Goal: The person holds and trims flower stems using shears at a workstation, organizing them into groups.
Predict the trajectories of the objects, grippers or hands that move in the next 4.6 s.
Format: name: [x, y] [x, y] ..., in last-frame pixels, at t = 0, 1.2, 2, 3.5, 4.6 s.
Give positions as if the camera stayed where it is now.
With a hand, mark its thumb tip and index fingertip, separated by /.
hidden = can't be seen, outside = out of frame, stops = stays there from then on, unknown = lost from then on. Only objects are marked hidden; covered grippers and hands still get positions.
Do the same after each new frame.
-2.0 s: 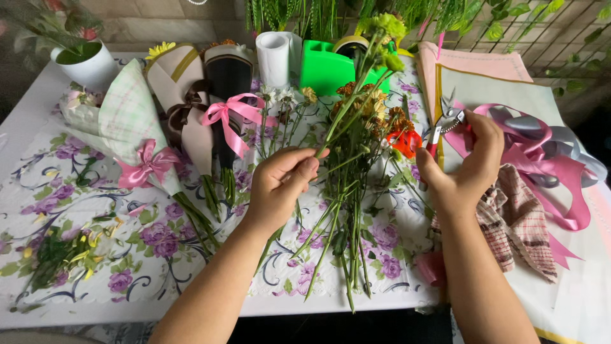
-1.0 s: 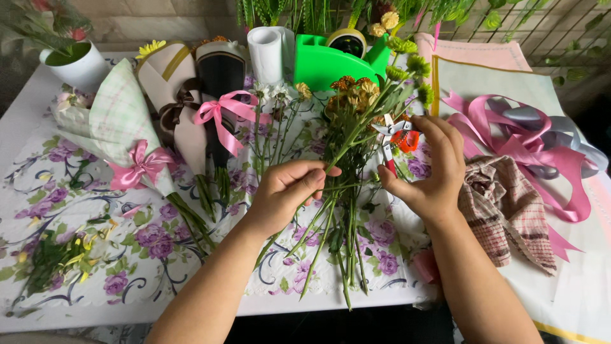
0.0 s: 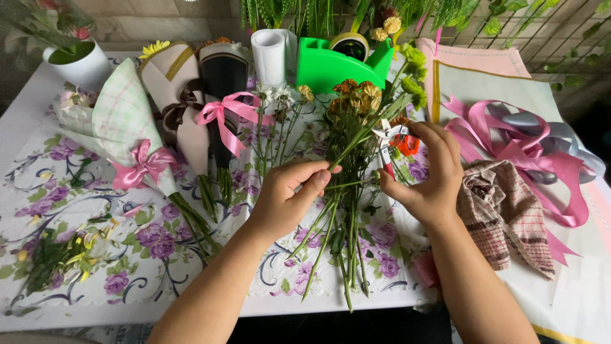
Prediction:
red-handled pruning shears: [388, 140] [397, 147] [402, 149] [408, 137] [409, 136]
green pompom flower stem: [335, 163] [341, 168] [344, 173] stops
left hand: [331, 174]/[336, 168] [335, 179]/[339, 172] [335, 183]/[345, 178] [340, 191]/[333, 173] [345, 194]/[341, 175]
right hand: [376, 167]/[415, 126] [381, 167]/[426, 129] [385, 163]/[426, 134] [387, 162]/[439, 119] [398, 151]/[442, 123]

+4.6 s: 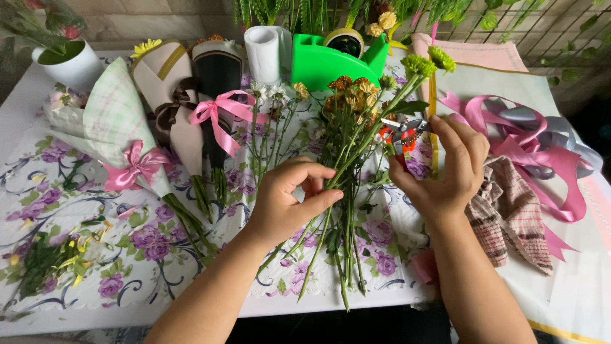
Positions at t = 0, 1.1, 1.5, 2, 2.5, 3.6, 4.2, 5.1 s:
red-handled pruning shears: [404, 133] [461, 113] [458, 112] [455, 112] [448, 113] [448, 113] [440, 114] [435, 119]
green pompom flower stem: [337, 175] [300, 147] [254, 141] [270, 172] [274, 159] stops
yellow chrysanthemum stem: [330, 208] [330, 208] [330, 208] [330, 208] [331, 196] [354, 203] [351, 199] [312, 137]
left hand: [340, 193]/[335, 174] [301, 158]/[307, 152] [258, 132]/[260, 129] [280, 161]/[260, 151] [335, 199]/[317, 210] [348, 212]/[323, 202] [362, 238]/[328, 224] [306, 164]/[322, 146]
right hand: [393, 149]/[437, 119] [435, 134]/[482, 107] [434, 138]/[478, 106] [432, 137]/[475, 108] [425, 140]/[468, 109] [423, 139]/[470, 110] [420, 142]/[464, 110] [413, 148]/[458, 109]

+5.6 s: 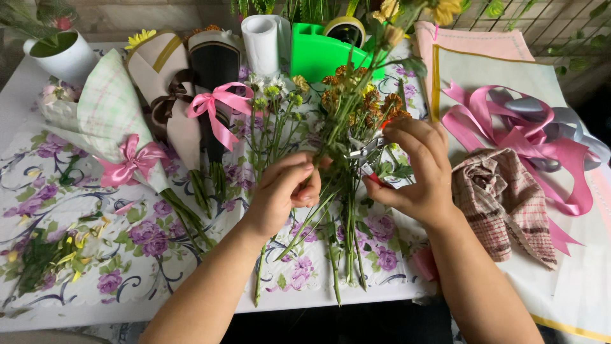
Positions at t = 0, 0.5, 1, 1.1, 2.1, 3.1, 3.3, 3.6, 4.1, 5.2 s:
red-handled pruning shears: [367, 155] [368, 163] [370, 160] [365, 157] [390, 139] [367, 159] [372, 154] [376, 154] [382, 143] [378, 144]
yellow chrysanthemum stem: [329, 141] [337, 144] [339, 144] [338, 144] [339, 133] [338, 134] [342, 139] stops
left hand: [313, 166]/[331, 174] [318, 174]/[325, 187] [318, 175]/[335, 181] [318, 172]/[335, 177] [310, 161]/[319, 151] [314, 164]/[321, 154] [318, 168]/[324, 156] [322, 171]/[330, 162] [316, 165]/[326, 160] [322, 171]/[328, 155]
right hand: [361, 175]/[387, 133] [354, 175]/[380, 135] [365, 162]/[378, 144] [366, 163]/[377, 146] [377, 159]/[419, 117] [360, 177]/[390, 135] [363, 172]/[397, 128] [366, 170]/[402, 128] [369, 161]/[407, 122] [381, 153]/[396, 138]

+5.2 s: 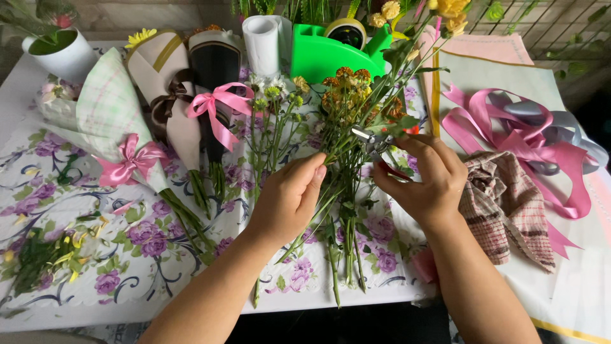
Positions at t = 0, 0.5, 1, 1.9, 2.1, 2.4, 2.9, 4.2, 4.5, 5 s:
red-handled pruning shears: [379, 146] [411, 133] [423, 128] [415, 123] [418, 123] [414, 125] [415, 122] [392, 133] [389, 131] [393, 135]
yellow chrysanthemum stem: [342, 140] [332, 133] [333, 133] [348, 133] [350, 133] [352, 135] [351, 137] [334, 122] [337, 132] [344, 142]
left hand: [323, 172]/[329, 157] [312, 161]/[316, 146] [308, 163]/[314, 148] [313, 165]/[326, 149] [313, 167]/[329, 150] [314, 166]/[332, 148] [316, 168]/[334, 147] [299, 154]/[313, 135] [312, 159]/[316, 144] [319, 165]/[326, 152]
right hand: [382, 155]/[397, 141] [387, 153]/[439, 115] [394, 151]/[455, 111] [396, 142]/[449, 110] [401, 143]/[454, 110] [400, 142]/[447, 109] [411, 139]/[449, 112] [377, 157]/[420, 119] [374, 157]/[418, 117] [381, 155]/[425, 123]

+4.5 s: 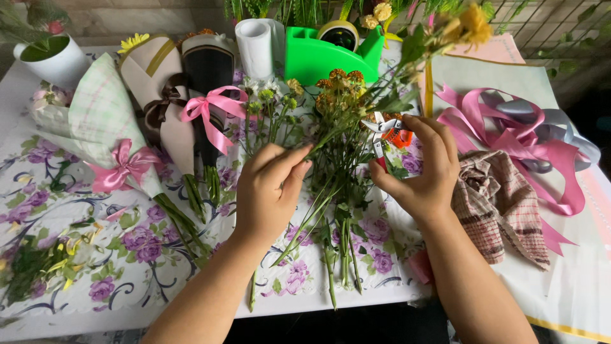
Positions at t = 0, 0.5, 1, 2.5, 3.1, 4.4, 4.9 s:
red-handled pruning shears: [381, 132] [385, 135] [386, 142] [396, 144] [395, 134] [406, 128] [423, 123]
yellow chrysanthemum stem: [329, 134] [336, 143] [339, 144] [340, 144] [342, 145] [321, 133] [337, 146]
left hand: [305, 161]/[308, 146] [312, 167]/[318, 154] [311, 165]/[318, 152] [313, 167]/[318, 157] [316, 171]/[321, 158] [298, 161]/[306, 155] [310, 168]/[317, 164]
right hand: [367, 157]/[409, 118] [374, 156]/[416, 124] [379, 152]/[419, 128] [382, 149]/[432, 126] [391, 144]/[420, 129] [390, 150]/[436, 117] [403, 147]/[450, 112]

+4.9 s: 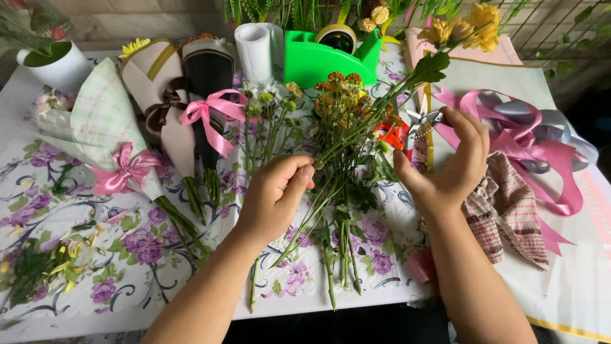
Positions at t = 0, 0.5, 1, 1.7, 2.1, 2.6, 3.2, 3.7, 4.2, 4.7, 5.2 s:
red-handled pruning shears: [420, 125] [422, 122] [415, 127] [415, 122] [454, 110] [471, 108] [457, 111] [450, 110] [382, 138] [377, 138] [383, 133]
yellow chrysanthemum stem: [334, 148] [331, 145] [329, 146] [330, 145] [256, 133] [260, 162] [263, 140] stops
rust-orange flower stem: [339, 172] [339, 172] [339, 172] [339, 172] [339, 172] [339, 172] [328, 169] [316, 143] [320, 140] [330, 149] [325, 145]
left hand: [308, 170]/[315, 166] [304, 168]/[308, 159] [301, 165]/[306, 157] [301, 166]/[306, 157] [252, 139]/[262, 142] [270, 175]/[254, 172] [320, 184]/[302, 205] [304, 172]/[301, 154] [307, 177]/[299, 154] [315, 180]/[315, 164] [308, 176]/[294, 157]
right hand: [400, 149]/[446, 114] [405, 141]/[449, 113] [411, 138]/[443, 116] [411, 134]/[438, 120] [428, 130]/[471, 105] [448, 126]/[483, 108] [439, 130]/[468, 108] [429, 133]/[465, 106] [366, 165]/[406, 124] [364, 163]/[399, 124] [372, 158]/[407, 119]

